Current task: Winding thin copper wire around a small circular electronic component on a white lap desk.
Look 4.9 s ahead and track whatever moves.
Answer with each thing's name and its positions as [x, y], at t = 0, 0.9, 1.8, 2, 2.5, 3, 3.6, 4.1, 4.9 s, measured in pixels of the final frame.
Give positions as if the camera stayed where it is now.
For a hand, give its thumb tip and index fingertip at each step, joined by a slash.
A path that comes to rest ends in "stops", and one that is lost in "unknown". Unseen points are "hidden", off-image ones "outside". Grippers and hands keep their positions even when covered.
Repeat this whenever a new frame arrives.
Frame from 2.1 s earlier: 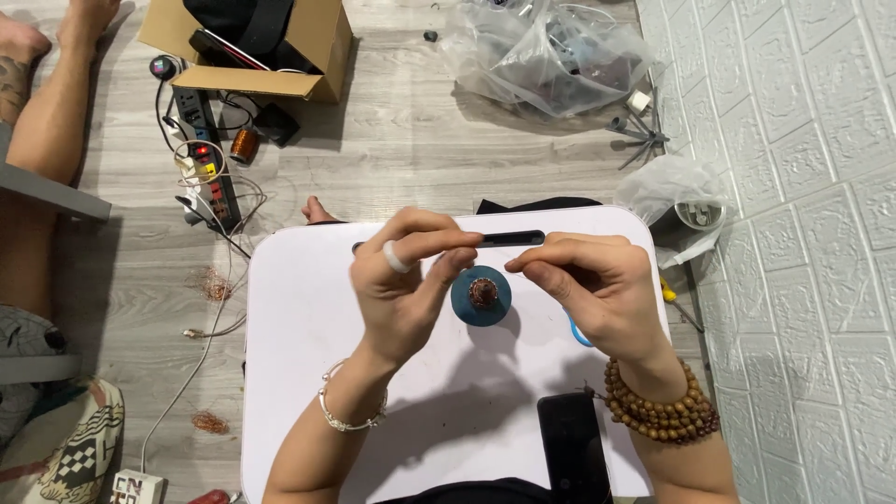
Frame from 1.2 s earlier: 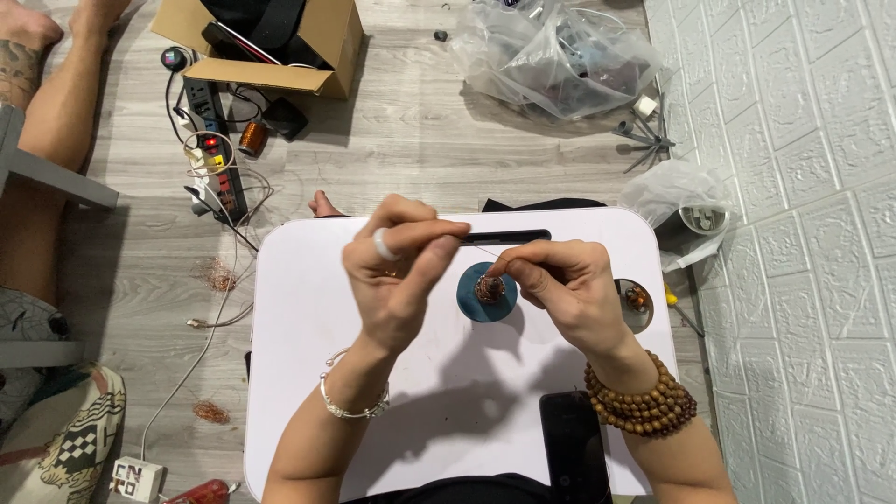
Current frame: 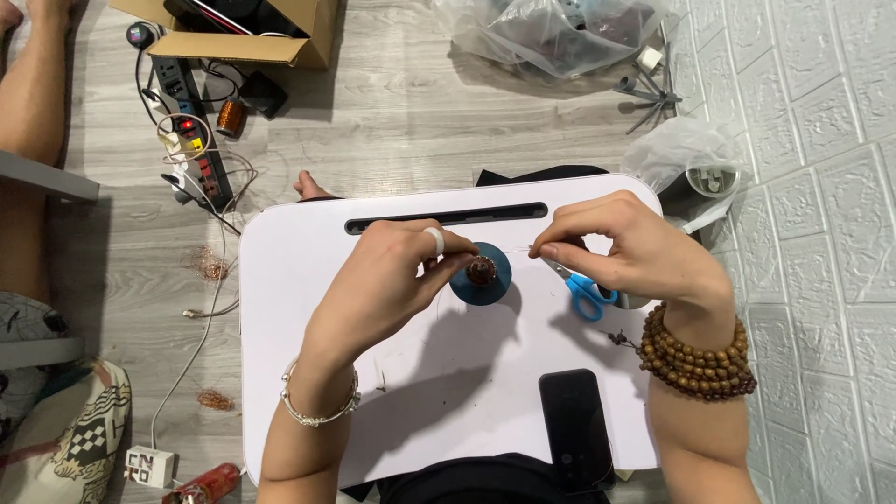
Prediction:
black smartphone: [575, 427] [575, 427] [575, 427] [575, 427] [575, 427] [550, 406] [679, 349] [691, 307] [687, 306]
thin copper wire strand: [507, 252] [492, 261] [490, 259] [491, 261] [518, 255] [521, 258] [519, 255] [527, 259] [529, 258]
left hand: [461, 261]/[475, 253] [464, 274]/[479, 259] [464, 290]/[459, 282] [467, 281]/[463, 274] [469, 272]/[447, 281] [461, 275]/[465, 265] stops
right hand: [543, 246]/[533, 262] [515, 264]/[501, 265] [517, 275]/[494, 257] [527, 282]/[508, 263] [577, 427]/[610, 339] [554, 457]/[569, 366] [673, 407]/[662, 297] [665, 349]/[701, 280] [660, 355]/[705, 275]

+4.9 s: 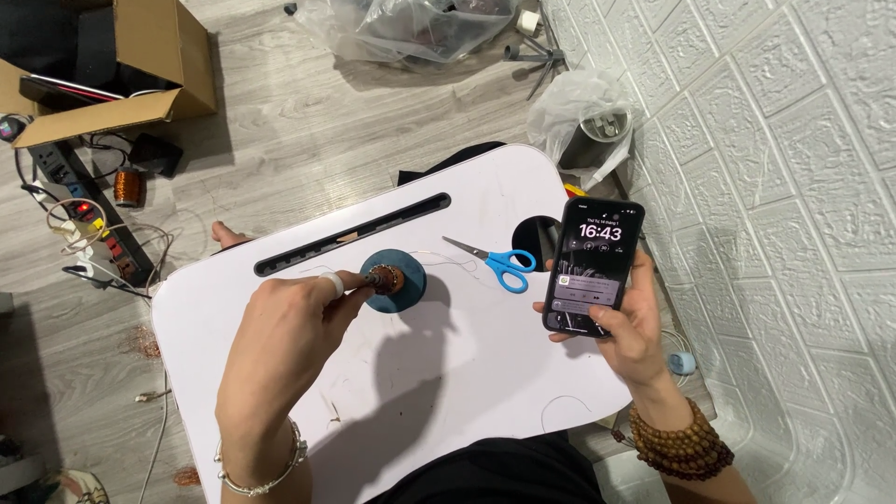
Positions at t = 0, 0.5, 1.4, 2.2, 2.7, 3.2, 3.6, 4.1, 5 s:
black smartphone: [594, 267] [595, 269] [650, 254] [616, 265] [610, 266] [610, 258] [614, 266] stops
left hand: [364, 301]/[364, 287] [364, 302]/[366, 288] [364, 300]/[363, 284] [368, 302]/[365, 289] [362, 306]/[362, 283] [357, 304]/[354, 288] [359, 308]/[362, 281] [341, 309]/[350, 274] [345, 318]/[357, 287]
right hand: [591, 318]/[615, 228] [586, 306]/[615, 236] [654, 270]/[661, 238] [623, 274]/[623, 257] [616, 270]/[625, 259] [612, 277]/[634, 266] [636, 276]/[647, 260] [610, 281]/[625, 272] [618, 322]/[609, 314]

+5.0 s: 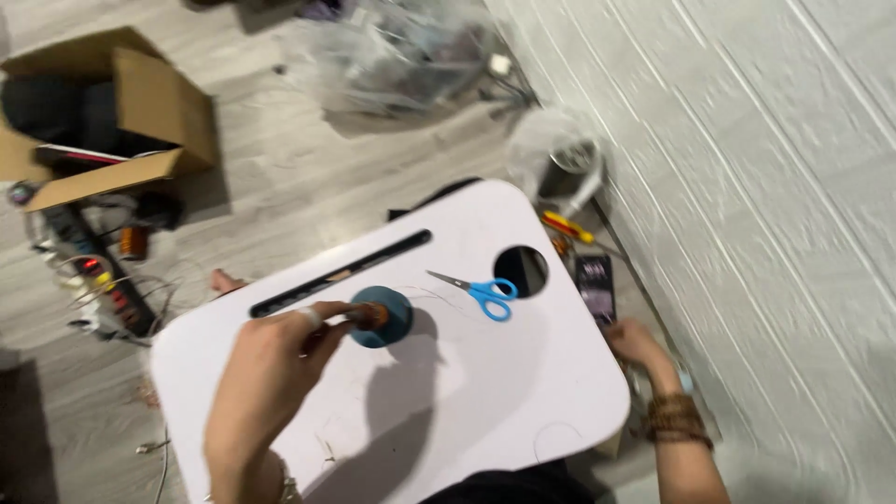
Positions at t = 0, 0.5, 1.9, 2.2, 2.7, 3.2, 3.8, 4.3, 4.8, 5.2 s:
thin copper wire strand: hidden hidden [324, 270] [349, 259] [333, 279] [332, 298] [240, 321] [358, 301] [357, 299] [363, 294]
left hand: [339, 340]/[350, 311] [333, 356]/[342, 348] [264, 304]/[266, 294] [323, 296]/[315, 269] [309, 283]/[304, 258] [305, 289]/[308, 280] [112, 321]/[107, 324] [318, 337]/[325, 318] [327, 328]/[335, 316] [325, 327]/[337, 313]
right hand: [615, 344]/[606, 338] [483, 318]/[465, 294] [394, 241]/[387, 244] [397, 246]/[380, 250] [371, 280]/[355, 289] [361, 293]/[349, 308] [357, 302]/[346, 316] [402, 277]/[397, 293] [389, 294]/[367, 290] [399, 284]/[384, 281]

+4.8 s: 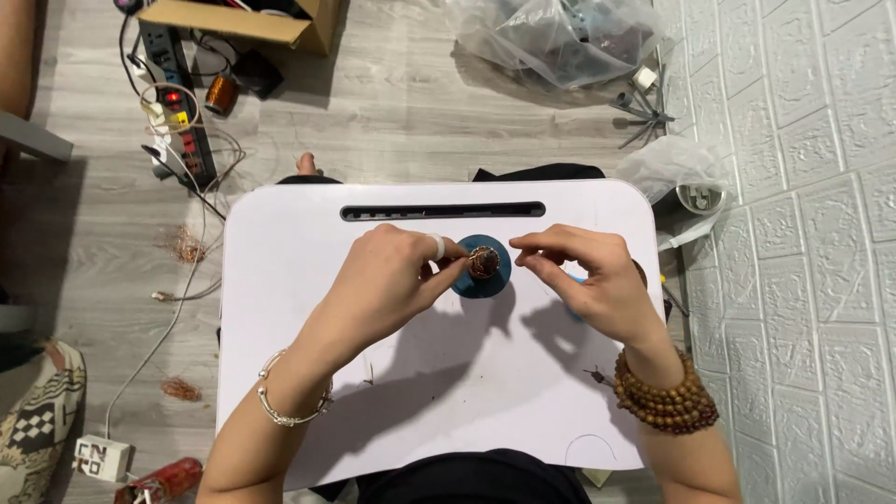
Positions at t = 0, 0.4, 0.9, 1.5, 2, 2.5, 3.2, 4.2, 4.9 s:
thin copper wire strand: [496, 248] [504, 246] [504, 267] [508, 258] [522, 256] [502, 246] [499, 265] [493, 271] [504, 272]
left hand: [457, 265]/[462, 256] [465, 263]/[472, 254] [485, 275]/[488, 270] [481, 267]/[485, 267] [471, 260]/[473, 248] [472, 256]/[480, 238] [473, 263]/[478, 246] [479, 279]/[487, 262] [491, 284]/[491, 265]
right hand: [529, 256]/[512, 244] [538, 251]/[525, 242] [514, 283]/[507, 253] [534, 266]/[521, 258] [573, 278]/[563, 283] [514, 259]/[507, 238] [515, 279]/[504, 276] [508, 281]/[496, 278] [504, 296]/[499, 287]

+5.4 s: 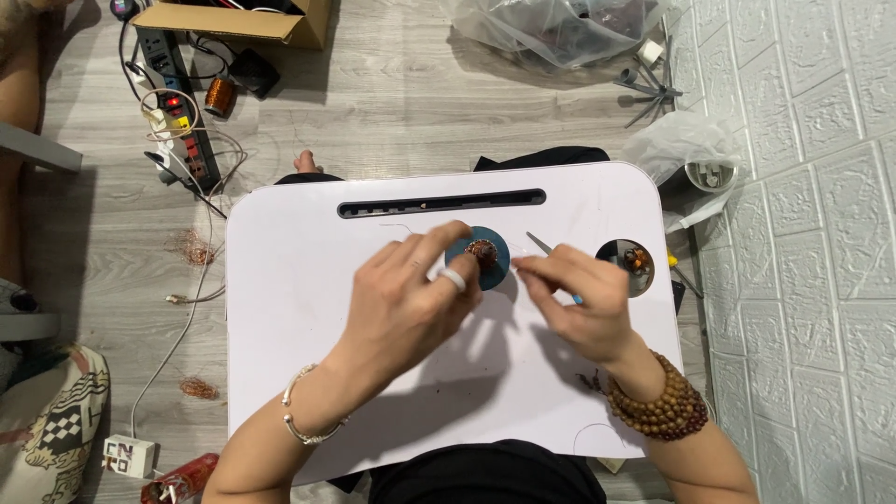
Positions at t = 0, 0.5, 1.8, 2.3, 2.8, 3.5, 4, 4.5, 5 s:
thin copper wire strand: [501, 260] [502, 227] [477, 236] [453, 250] [363, 226] [503, 246] [498, 243] [497, 240] [488, 240]
left hand: [458, 259]/[464, 257] [476, 252]/[467, 204] [477, 243]/[489, 237] [440, 235]/[451, 226] [268, 198]/[280, 186] [459, 269]/[469, 252] [470, 267]/[481, 251] [470, 258]/[481, 246] [447, 259]/[456, 247]
right hand: [519, 264]/[512, 264] [550, 248]/[544, 242] [483, 256]/[460, 269] [482, 254]/[456, 265] [462, 264]/[443, 277] [545, 243]/[539, 260] [535, 249]/[518, 241] [523, 244]/[512, 232] [522, 242]/[511, 239]

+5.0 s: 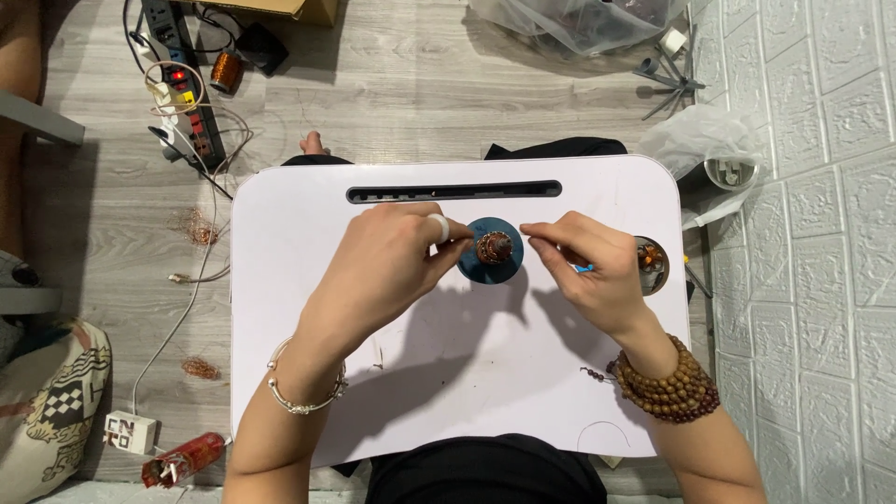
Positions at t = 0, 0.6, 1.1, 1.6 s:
thin copper wire strand: [498, 231] [501, 214] [489, 201] [498, 241]
left hand: [456, 248]/[465, 237] [452, 193]/[455, 200] [433, 189]/[433, 197] [484, 234]/[485, 233]
right hand: [533, 235]/[521, 231] [546, 217]/[536, 225] [548, 218]/[535, 203] [506, 242]/[497, 236]

